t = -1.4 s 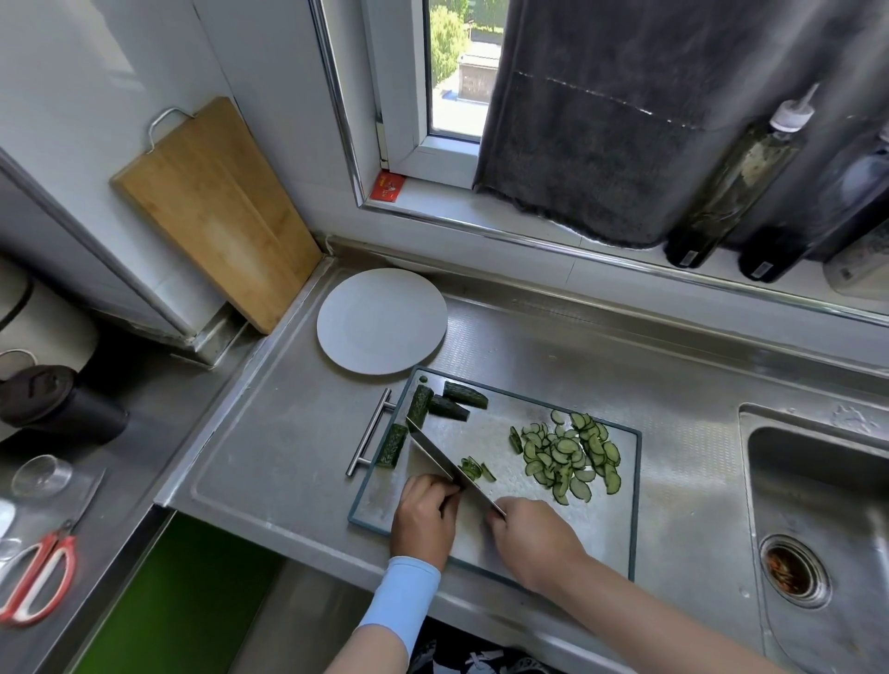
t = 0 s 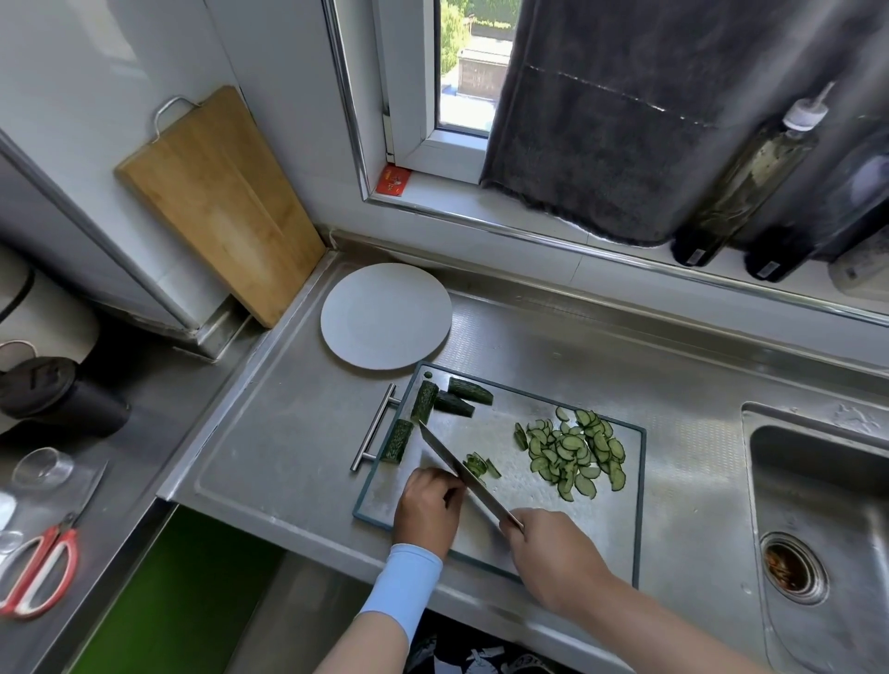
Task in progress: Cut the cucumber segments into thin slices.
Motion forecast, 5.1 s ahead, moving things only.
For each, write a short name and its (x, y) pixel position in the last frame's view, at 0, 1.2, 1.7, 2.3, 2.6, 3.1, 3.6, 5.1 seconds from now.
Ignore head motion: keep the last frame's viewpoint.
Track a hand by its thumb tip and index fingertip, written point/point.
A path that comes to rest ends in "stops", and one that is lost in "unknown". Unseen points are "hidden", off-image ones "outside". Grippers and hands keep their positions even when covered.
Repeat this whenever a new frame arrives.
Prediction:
steel kitchen knife: (472, 482) (470, 483) (462, 469) (547, 460) (552, 479) (563, 498) (562, 495) (562, 510)
small bunch of cucumber slices: (481, 466) (481, 466) (481, 466) (525, 459) (548, 456) (579, 467) (583, 476) (583, 476)
left hand: (456, 499)/(462, 490) (456, 501)/(462, 493) (454, 501)/(460, 494) (495, 457)/(506, 454) (472, 454)/(488, 443) (550, 472)/(568, 451) (486, 444)/(516, 452) (467, 439)/(492, 421)
right hand: (512, 521)/(522, 553) (508, 522)/(516, 552) (499, 511)/(504, 538) (582, 495)/(573, 496) (608, 505)/(603, 487) (605, 503)/(587, 478) (604, 507)/(598, 494) (604, 542)/(616, 564)

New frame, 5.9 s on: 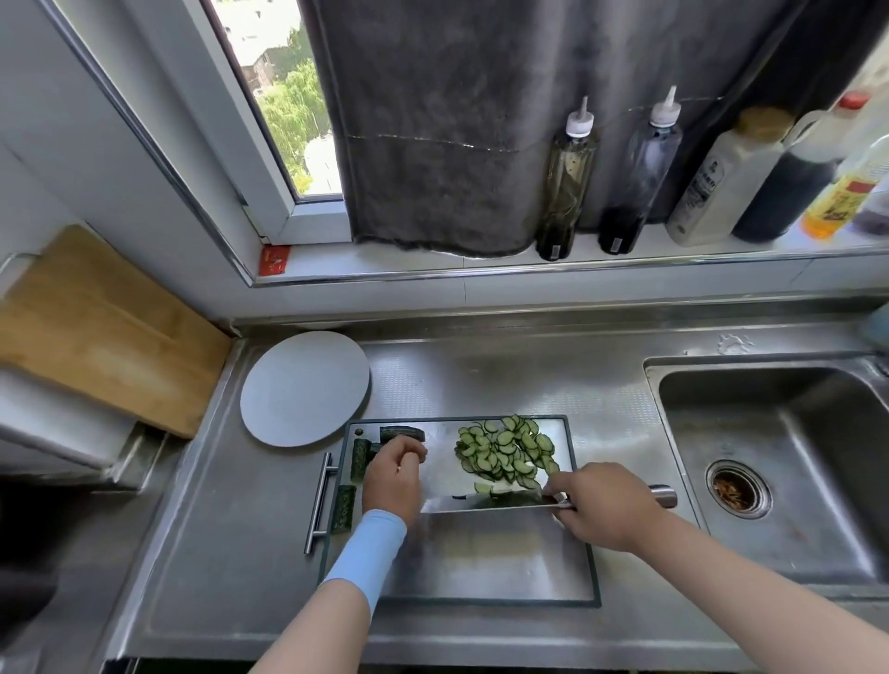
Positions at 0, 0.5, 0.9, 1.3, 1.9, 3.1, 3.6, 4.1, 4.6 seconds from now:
steel kitchen knife: (514, 503) (517, 511) (510, 503) (489, 504) (436, 481) (440, 507) (439, 501) (427, 500) (425, 502)
dark green cucumber segment: (389, 454) (389, 454) (389, 454) (389, 454) (397, 474) (427, 512) stops
left hand: (411, 459)/(428, 459) (485, 498)/(516, 496) (437, 488)/(470, 496) (367, 447)/(392, 432) (382, 473)/(391, 463) (424, 522)/(429, 516) (425, 519)/(430, 515) (428, 526)/(430, 524) (430, 526)/(431, 523)
right hand: (557, 501)/(542, 485) (559, 506)/(549, 494) (554, 502)/(549, 492) (527, 509)/(526, 498) (456, 515)/(458, 523) (472, 538)/(467, 558) (483, 525)/(478, 548) (470, 522)/(459, 537) (471, 520)/(458, 526)

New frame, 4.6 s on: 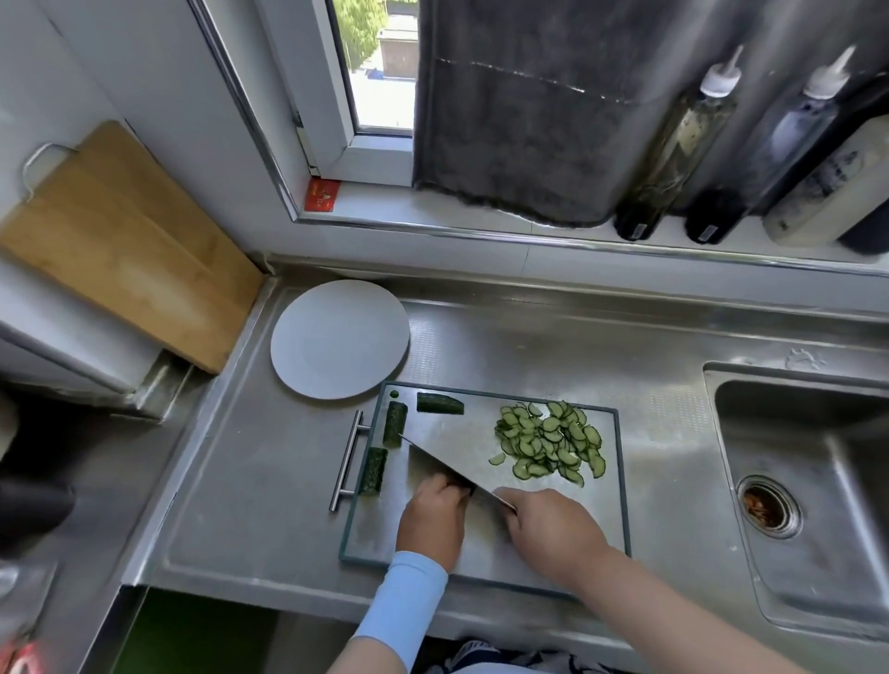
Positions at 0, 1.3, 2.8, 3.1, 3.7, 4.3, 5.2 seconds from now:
steel kitchen knife: (465, 479) (477, 487) (460, 482) (463, 487) (481, 501) (464, 488) (466, 488)
right hand: (515, 506)/(498, 509) (524, 516)/(513, 522) (502, 507)/(487, 508) (513, 521)/(500, 524) (533, 537)/(520, 542) (513, 524)/(503, 529) (513, 522)/(506, 537)

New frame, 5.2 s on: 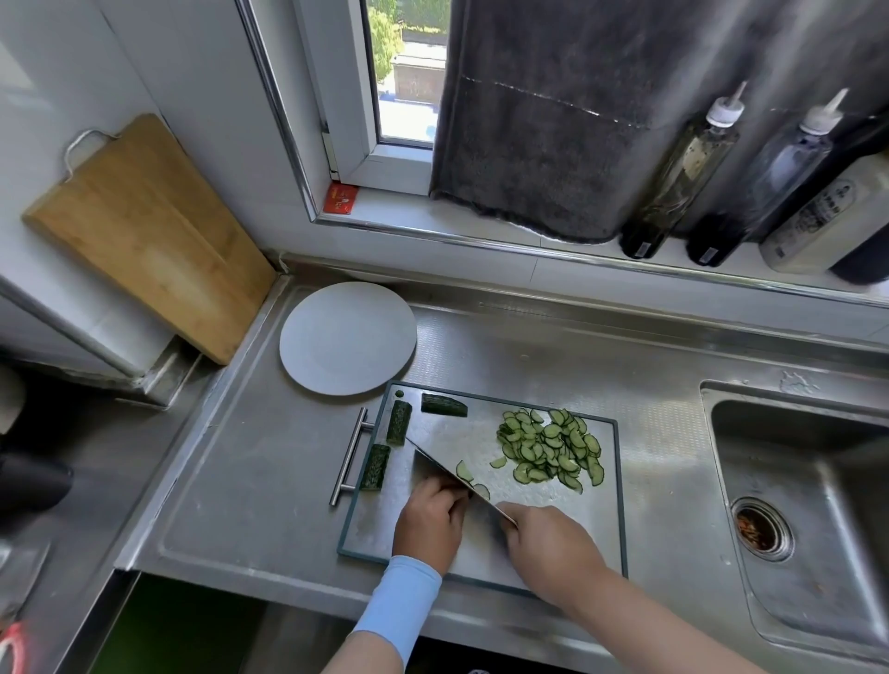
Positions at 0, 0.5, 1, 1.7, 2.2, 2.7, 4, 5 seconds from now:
steel kitchen knife: (468, 486) (474, 500) (474, 495) (469, 499) (480, 503) (462, 488) (465, 494) (460, 490)
right hand: (513, 521)/(507, 536) (525, 539)/(524, 545) (525, 536)/(520, 545) (520, 540)/(517, 545) (528, 544)/(525, 554) (505, 525)/(499, 535) (512, 535)/(508, 546) (504, 527)/(495, 536)

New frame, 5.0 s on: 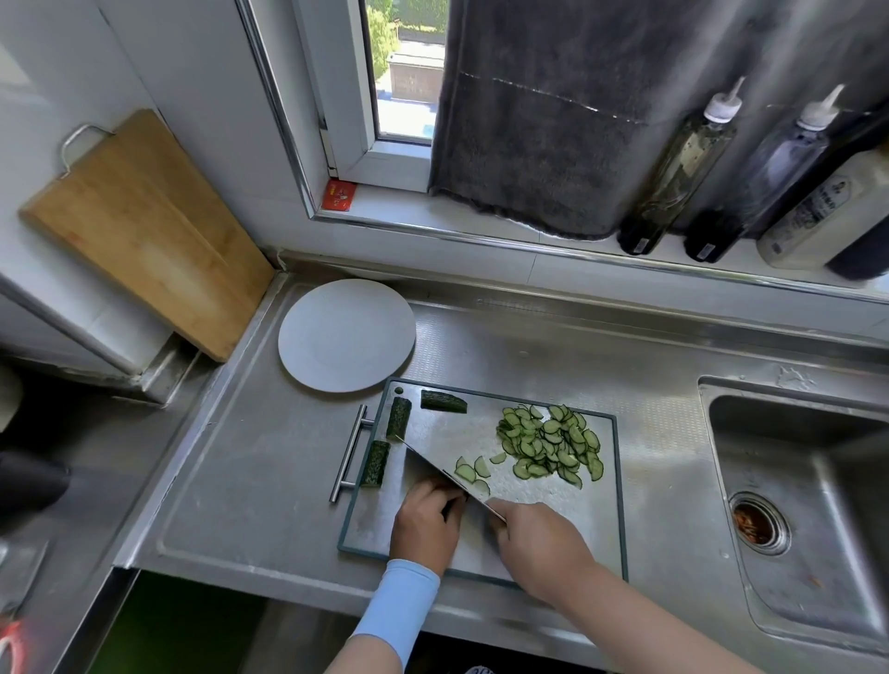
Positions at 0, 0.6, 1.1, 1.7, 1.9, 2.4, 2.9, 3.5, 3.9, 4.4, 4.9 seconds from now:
steel kitchen knife: (460, 485) (472, 504) (460, 490) (461, 498) (475, 505) (461, 491) (452, 490) (463, 503) (473, 498) (507, 470) (555, 477)
dark green cucumber segment: (450, 499) (448, 502) (449, 501) (448, 502) (448, 501) (448, 503) (448, 503) (447, 505) (444, 508) (463, 486) (483, 478)
small bunch of cucumber slices: (472, 474) (472, 474) (472, 474) (472, 474) (472, 474) (472, 474) (472, 474) (472, 474) (472, 474) (498, 464) (543, 448)
left hand: (458, 508)/(462, 497) (453, 512)/(459, 502) (457, 510)/(460, 501) (452, 511)/(460, 500) (453, 512)/(460, 502) (456, 513)/(460, 502) (455, 514)/(459, 502) (452, 515)/(459, 503) (452, 511)/(457, 504) (470, 483)/(470, 477) (463, 431)/(489, 423)
right hand: (504, 522)/(496, 531) (523, 546)/(519, 549) (505, 526)/(502, 541) (513, 540)/(511, 544) (528, 551)/(523, 554) (507, 532)/(502, 544) (497, 529)/(493, 539) (517, 549)/(513, 560) (511, 534)/(519, 560) (549, 502)/(536, 492) (601, 502)/(582, 479)

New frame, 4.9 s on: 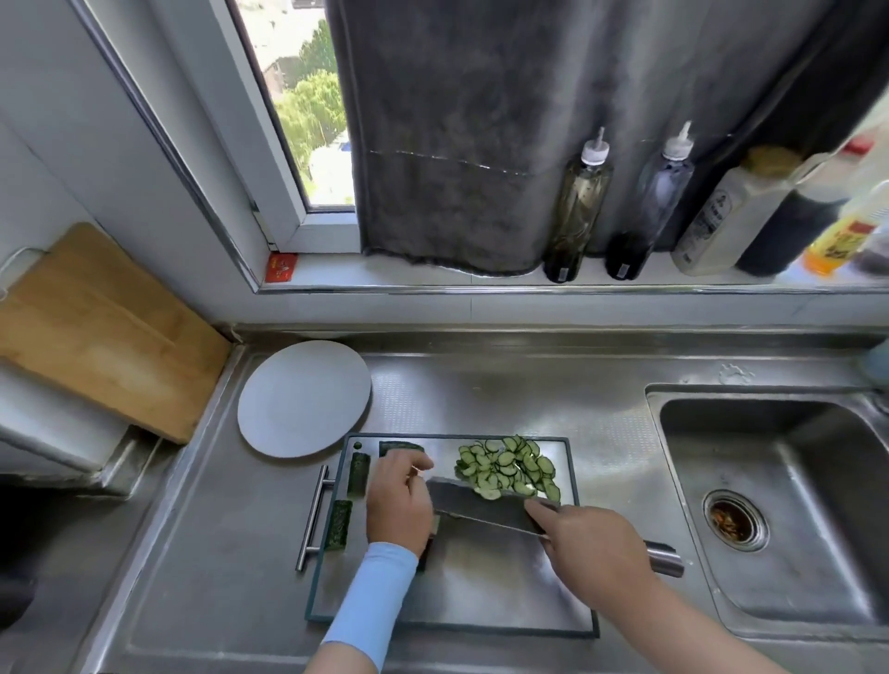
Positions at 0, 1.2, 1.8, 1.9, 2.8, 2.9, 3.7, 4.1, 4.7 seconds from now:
steel kitchen knife: (503, 513) (483, 489) (459, 507) (467, 502) (436, 525) (434, 526) (442, 535) (424, 518) (439, 536)
dark green cucumber segment: (432, 525) hidden (418, 545) (416, 547) (411, 518) (410, 520) stops
small bunch of cucumber slices: (490, 485) (464, 498) (473, 496) hidden hidden hidden hidden hidden hidden
left hand: (409, 480)/(432, 469) (438, 501)/(440, 499) (416, 553)/(410, 546) (425, 553)/(417, 539) (420, 544)/(426, 533) (418, 543)/(425, 534) (416, 529)/(421, 526) (419, 543)/(426, 534) (414, 534)/(419, 523)
right hand: (548, 531)/(529, 510) (519, 513)/(513, 531) (493, 533)/(485, 551) (504, 529)/(493, 545) (476, 552)/(468, 547) (476, 554)/(467, 547) (491, 567)/(478, 561) (471, 545)/(461, 548) (491, 569)/(473, 556)

